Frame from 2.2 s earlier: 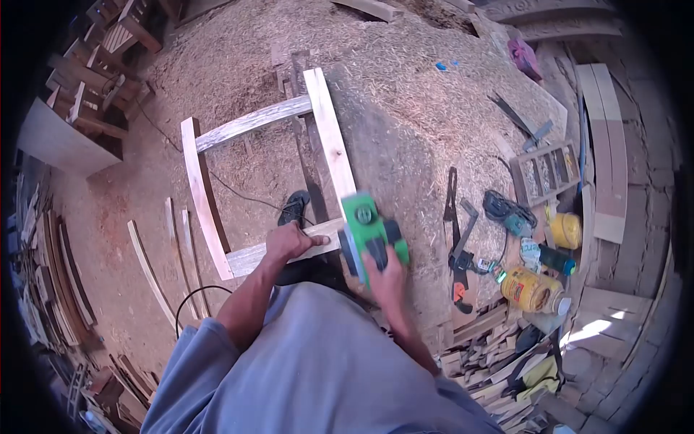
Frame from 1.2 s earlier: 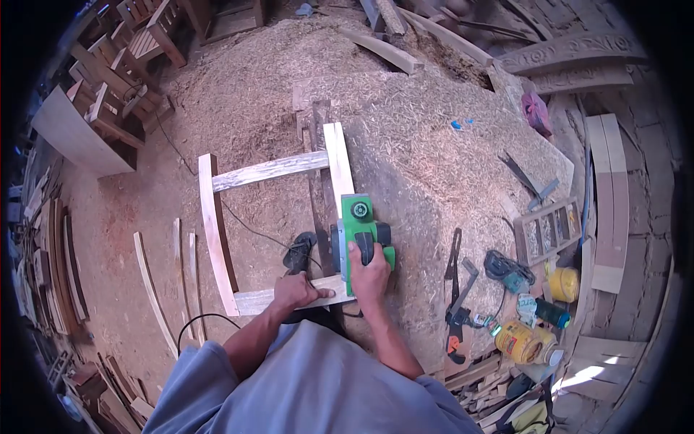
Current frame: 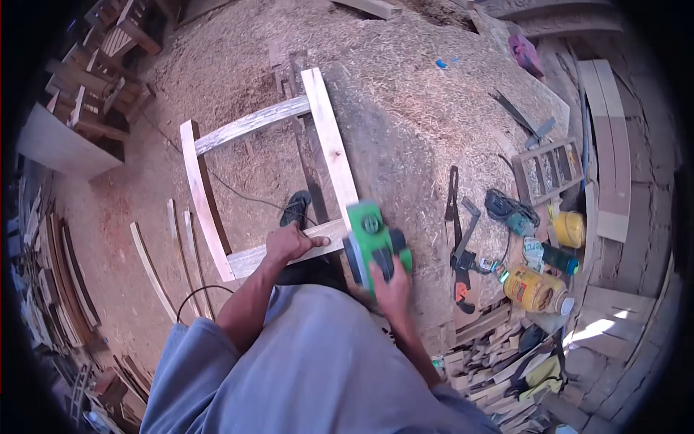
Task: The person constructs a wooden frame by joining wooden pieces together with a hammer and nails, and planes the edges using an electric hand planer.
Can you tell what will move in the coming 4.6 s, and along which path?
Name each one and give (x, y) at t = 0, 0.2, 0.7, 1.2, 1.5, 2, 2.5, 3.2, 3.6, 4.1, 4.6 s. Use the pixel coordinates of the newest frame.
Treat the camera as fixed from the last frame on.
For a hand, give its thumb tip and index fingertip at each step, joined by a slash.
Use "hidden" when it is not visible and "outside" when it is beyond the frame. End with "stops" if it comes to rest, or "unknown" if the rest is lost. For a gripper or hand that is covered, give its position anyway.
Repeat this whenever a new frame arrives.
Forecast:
green electric hand planer: (375, 247) (376, 249) (346, 143) (331, 98) (370, 242) (361, 216) (329, 104) (363, 218) (368, 241) (343, 144) (319, 72)
right hand: (370, 264)/(384, 259) (372, 265)/(384, 267) (337, 137)/(354, 144) (318, 76)/(334, 88) (363, 258)/(377, 254) (353, 222)/(368, 229) (314, 86)/(332, 96) (352, 231)/(368, 227) (358, 255)/(373, 255) (329, 140)/(346, 150) (300, 49)/(319, 62)

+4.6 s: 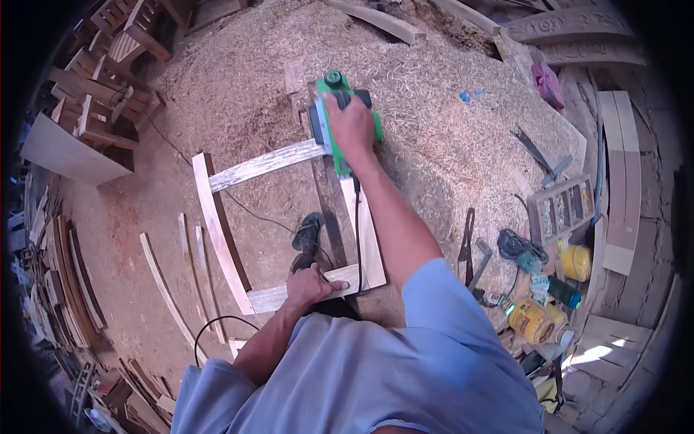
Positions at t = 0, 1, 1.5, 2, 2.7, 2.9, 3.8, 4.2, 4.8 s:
green electric hand planer: (344, 119) (428, 430) (426, 416) (448, 358) (449, 323) (446, 321) hidden hidden hidden
pale wooden frame with two crosspieces: (290, 222) (315, 236) (395, 209) stops
left hand: (347, 286)/(317, 276) (389, 305)/(368, 292) (449, 283)/(425, 265) (387, 287)/(376, 266) (305, 411)/(304, 373) outside (97, 203)/(115, 214) (111, 121)/(122, 126) (98, 116)/(105, 122)
right hand: (325, 94)/(344, 106) (443, 432)/(431, 431) (436, 419)/(427, 416) (449, 359)/(446, 359) (448, 325)/(457, 324) (442, 327)/(458, 332) (329, 258)/(363, 264) (245, 158)/(272, 151) (213, 110)/(229, 104)

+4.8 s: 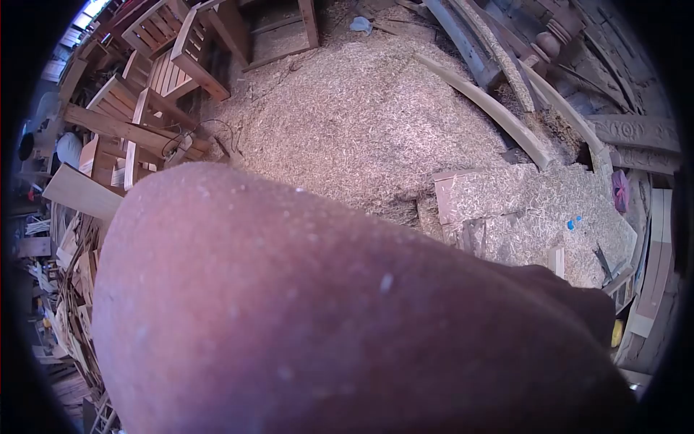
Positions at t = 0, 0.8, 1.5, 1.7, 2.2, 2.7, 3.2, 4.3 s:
left hand: outside (389, 433)/(393, 429) outside (482, 283)/(477, 283) (455, 208)/(451, 211) (474, 210)/(461, 212) (469, 215)/(457, 216) (476, 256)/(461, 239)
right hand: (392, 274)/(406, 261) (327, 193)/(334, 190) outside outside outside outside outside outside

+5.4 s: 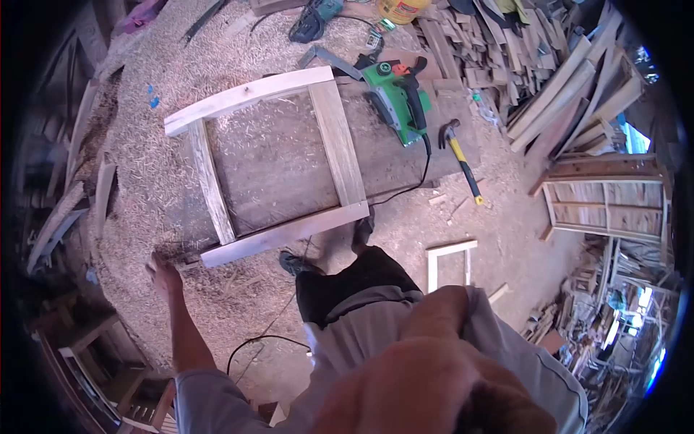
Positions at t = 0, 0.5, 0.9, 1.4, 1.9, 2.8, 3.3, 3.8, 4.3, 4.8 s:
pale wooden frame with two crosspieces: (273, 163) (273, 163) (269, 163) (268, 165) (271, 172) (278, 214) (277, 213) (276, 215) (272, 221) (272, 221)
yellow and black claw hammer: (460, 157) (460, 157) (456, 154) (451, 154) (477, 176) (400, 217) (390, 212) (372, 150) (368, 152) (365, 155)
left hand: (162, 263)/(154, 257) (201, 297)/(200, 306) (245, 216)/(234, 209) (293, 98)/(291, 66) (305, 99)/(300, 77) (333, 138)/(304, 117) (331, 139)/(303, 120) (315, 139)/(302, 117) (209, 95)/(209, 86) (227, 26)/(224, 24)
right hand: outside (528, 210)/(517, 213) (472, 169)/(482, 160) (460, 183)/(465, 169) (469, 179)/(468, 187) (404, 205)/(396, 204) (392, 203)/(382, 197) (376, 165)/(381, 134) (373, 165)/(377, 136) (369, 167)/(374, 137)

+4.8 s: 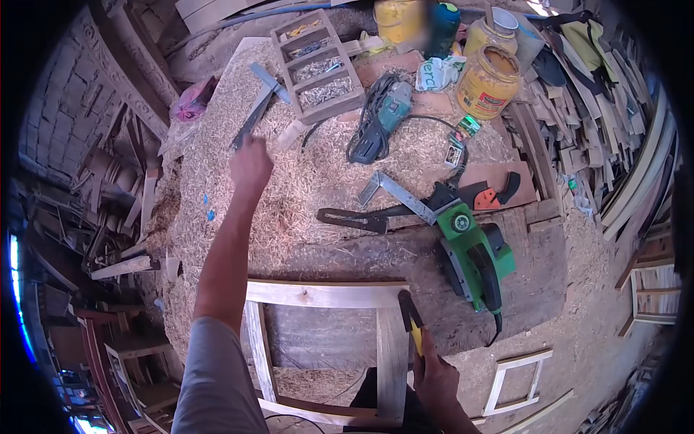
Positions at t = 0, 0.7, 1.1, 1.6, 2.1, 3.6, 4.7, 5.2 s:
yellow and black claw hammer: (418, 339) (416, 341) (416, 340) (416, 341) (416, 341) (451, 363) (418, 344) (440, 375)
left hand: (263, 151)/(262, 145) (334, 85)/(326, 86) (329, 86)/(324, 88) (342, 91)/(329, 91) (313, 83)/(314, 84) (393, 302)/(396, 299) (392, 307)/(394, 302) (391, 328)/(373, 278)
right hand: (415, 359)/(428, 328) (416, 361)/(426, 334) (415, 361)/(428, 331) (415, 361)/(426, 333) (414, 360)/(425, 333) (441, 378)/(458, 353) (424, 362)/(426, 338) (443, 370)/(451, 345)

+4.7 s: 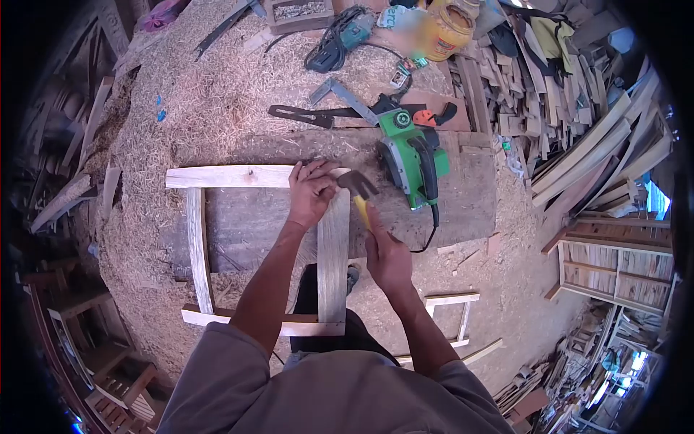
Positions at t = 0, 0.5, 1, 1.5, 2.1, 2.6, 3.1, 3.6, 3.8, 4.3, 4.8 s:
yellow and black claw hammer: (365, 215) (385, 259) (377, 255) (395, 231) (365, 199) (403, 239) (366, 216) (365, 216) (364, 219) (360, 223) (364, 219)
left hand: (335, 191)/(338, 185) (334, 211)/(319, 161) (335, 211)/(320, 163) (335, 211)/(319, 164) (333, 205)/(318, 156) (334, 209)/(320, 165) (335, 204)/(318, 160) (315, 154)/(314, 144) (290, 24)/(291, 25) (314, 7)/(310, 8) (288, 75)/(288, 74)
right hand: (371, 237)/(374, 205) (388, 250)/(393, 231) (376, 249)/(382, 228) (379, 239)/(387, 217) (365, 218)/(375, 185) (377, 242)/(377, 225) (371, 233)/(371, 210) (367, 234)/(368, 216) (363, 237)/(365, 226) (354, 244)/(366, 218) (361, 234)/(367, 212)

